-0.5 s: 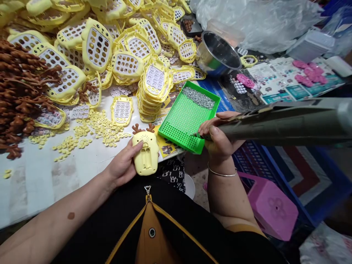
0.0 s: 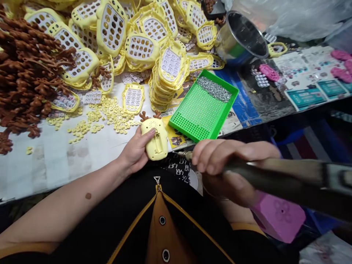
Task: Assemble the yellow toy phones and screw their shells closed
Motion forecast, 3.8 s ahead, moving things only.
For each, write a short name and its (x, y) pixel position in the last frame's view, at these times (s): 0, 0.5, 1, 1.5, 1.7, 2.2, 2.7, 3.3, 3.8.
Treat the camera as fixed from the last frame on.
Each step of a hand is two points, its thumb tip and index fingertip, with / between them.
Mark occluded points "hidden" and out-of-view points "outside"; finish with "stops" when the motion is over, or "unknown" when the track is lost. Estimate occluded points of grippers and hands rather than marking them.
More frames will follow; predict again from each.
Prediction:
yellow toy phone with brown antlers: (155, 139) (154, 138) (155, 139) (155, 138) (156, 138) (155, 139) (156, 138) (155, 140) (110, 174)
electric screwdriver: (278, 180) (249, 198) hidden (320, 114) (317, 108) hidden hidden hidden hidden
left hand: (158, 129)/(155, 121) (157, 129)/(154, 122) (158, 129)/(155, 123) (158, 127)/(156, 120) (157, 127)/(155, 120) (157, 128)/(155, 122) (157, 129)/(154, 122) (157, 130)/(153, 123) (102, 188)/(115, 157)
right hand: (232, 172)/(256, 155) (181, 179)/(189, 175) (219, 181)/(231, 168) (238, 118)/(251, 102) (230, 115)/(239, 102) (211, 182)/(228, 163) (151, 191)/(156, 192) (170, 187)/(173, 181) unknown

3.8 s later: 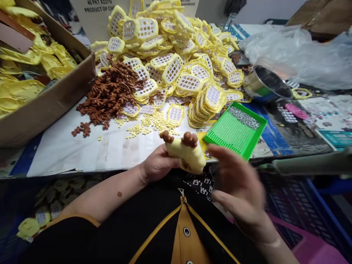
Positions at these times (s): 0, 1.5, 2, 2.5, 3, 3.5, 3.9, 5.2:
yellow toy phone with brown antlers: (186, 153) (67, 178) hidden hidden hidden hidden hidden hidden
yellow toy phone back shell: hidden hidden hidden hidden hidden outside (120, 143) (102, 136)
green and brown circuit board: hidden hidden hidden hidden hidden (55, 90) (124, 157) hidden
small round black speaker: hidden hidden hidden hidden hidden (37, 107) (131, 164) (137, 136)
left hand: (184, 159)/(187, 144) (81, 190)/(75, 187) (36, 190)/(22, 177) (53, 93)/(53, 86) (47, 70)/(39, 67) outside (106, 155)/(126, 138) (92, 137)/(114, 121)

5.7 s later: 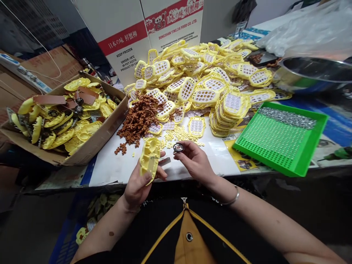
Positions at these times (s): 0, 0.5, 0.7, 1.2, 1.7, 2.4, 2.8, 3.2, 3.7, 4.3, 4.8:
yellow toy phone back shell: (150, 159) (162, 171) (163, 170) (160, 170) (161, 169) (146, 162) (160, 180) (162, 176) (163, 178) (167, 180) (165, 175)
green and brown circuit board: (164, 161) hidden hidden hidden hidden (173, 166) (177, 158) (177, 157) (172, 156) (174, 155) (171, 157)
small round black speaker: (178, 148) (169, 155) (167, 156) (164, 155) (162, 156) (143, 151) (161, 165) (164, 165) (161, 165) (165, 166) (162, 164)
left hand: (151, 172)/(159, 153) (157, 178)/(175, 176) (161, 184)/(176, 178) (148, 170)/(171, 165) (154, 174)/(169, 160) (146, 149)/(147, 149) (161, 159)/(167, 161) (173, 173)/(167, 160) (165, 166)/(167, 162) (170, 171)/(172, 167) (168, 168)/(168, 164)
right hand: (175, 153)/(177, 145) (176, 159)/(172, 156) (174, 160)/(170, 155) (169, 157)/(167, 154) (167, 159)/(162, 155) (175, 173)/(165, 166) (174, 157)/(174, 142) (177, 155)/(175, 144) (174, 165)/(173, 155) (178, 156)/(177, 156) (178, 162)/(172, 150)

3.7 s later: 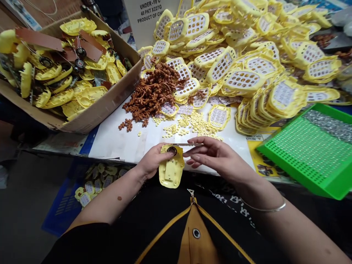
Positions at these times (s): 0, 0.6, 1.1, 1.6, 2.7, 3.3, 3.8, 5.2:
yellow toy phone back shell: (172, 166) (176, 168) (174, 163) (173, 160) (170, 157) (170, 157) (171, 152) (173, 151)
green and brown circuit board: (190, 145) (191, 144) (187, 146) (176, 157) (172, 156) (171, 159) (173, 153) (173, 151)
small round black speaker: (172, 152) (176, 153) (172, 150) (169, 147) (167, 145) (167, 145) (171, 141) (174, 139)
left hand: (178, 154)/(178, 150) (181, 160)/(182, 156) (179, 156)/(178, 152) (177, 153)/(178, 148) (171, 150)/(174, 144) (172, 149)/(174, 146) (178, 152)/(174, 138) (182, 151)/(179, 139)
right hand: (193, 156)/(189, 143) (198, 146)/(194, 146) (195, 152)/(190, 137) (187, 166)/(179, 163) (178, 166)/(171, 163) (171, 176)/(168, 152) (169, 165)/(171, 141) (180, 158)/(175, 141)

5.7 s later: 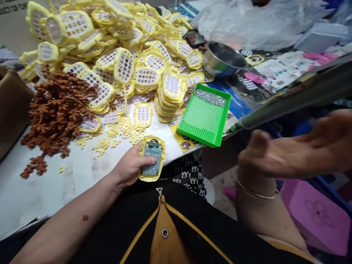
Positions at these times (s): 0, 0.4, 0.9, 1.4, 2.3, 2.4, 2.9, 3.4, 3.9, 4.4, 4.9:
electric screwdriver: (294, 99) (338, 89) (298, 86) (287, 89) (267, 102) (267, 100) (269, 95) (276, 89) (275, 92) (267, 100) (254, 108)
yellow toy phone back shell: (151, 158) (186, 151) (185, 150) (186, 149) (185, 151) (185, 151) (185, 151) stops
green and brown circuit board: (151, 161) (185, 153) (185, 151) (185, 151) (185, 152) (185, 152) (185, 152) stops
small round black speaker: (153, 144) (189, 139) (189, 138) (189, 138) (188, 139) stops
left hand: (160, 161)/(155, 147) (197, 153)/(191, 143) (197, 151)/(190, 143) (197, 151)/(189, 142) (195, 152)/(190, 143) (194, 152)/(190, 143) (194, 153)/(191, 142) (194, 156)/(190, 145) (194, 156)/(191, 145) (193, 155)/(190, 145) (190, 156)/(189, 147)
right hand: (234, 131)/(261, 96) (272, 102)/(279, 91) (232, 103)/(233, 99) (229, 105)/(231, 100) (228, 120)/(232, 111) (233, 118)/(239, 110) (238, 113)/(242, 101) (251, 111)/(252, 98) (252, 112)/(252, 99) (224, 123)/(230, 108) (203, 132)/(207, 120)

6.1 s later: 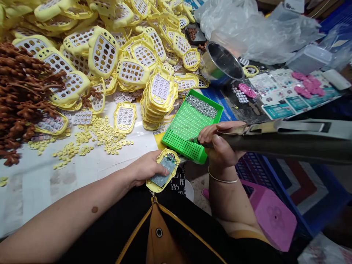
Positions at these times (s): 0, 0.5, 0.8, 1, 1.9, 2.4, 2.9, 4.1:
electric screwdriver: (281, 139) (277, 133) (268, 164) (254, 193) (244, 192) (249, 202) (235, 180) (235, 180)
yellow toy phone back shell: (163, 170) (162, 170) (148, 159) (147, 159) (148, 158) (148, 159) (67, 183) (43, 185)
green and brown circuit board: (163, 172) (161, 171) (149, 161) (148, 161) (148, 160) (148, 161) (66, 187) (44, 190)
small round black speaker: (170, 157) (167, 156) (149, 145) (147, 144) (148, 144) (149, 145) (71, 164) (39, 170)
left hand: (171, 176)/(173, 162) (169, 175)/(169, 161) (157, 161)/(154, 146) (157, 160)/(154, 147) (156, 160)/(154, 147) (156, 162)/(154, 148) (71, 186)/(82, 166) (41, 186)/(48, 166)
right hand: (212, 137)/(221, 127) (208, 135)/(215, 126) (229, 160)/(233, 160) (207, 199)/(213, 182) (179, 196)/(181, 192) (192, 212)/(195, 197) (98, 164)/(91, 155) (66, 161)/(46, 145)

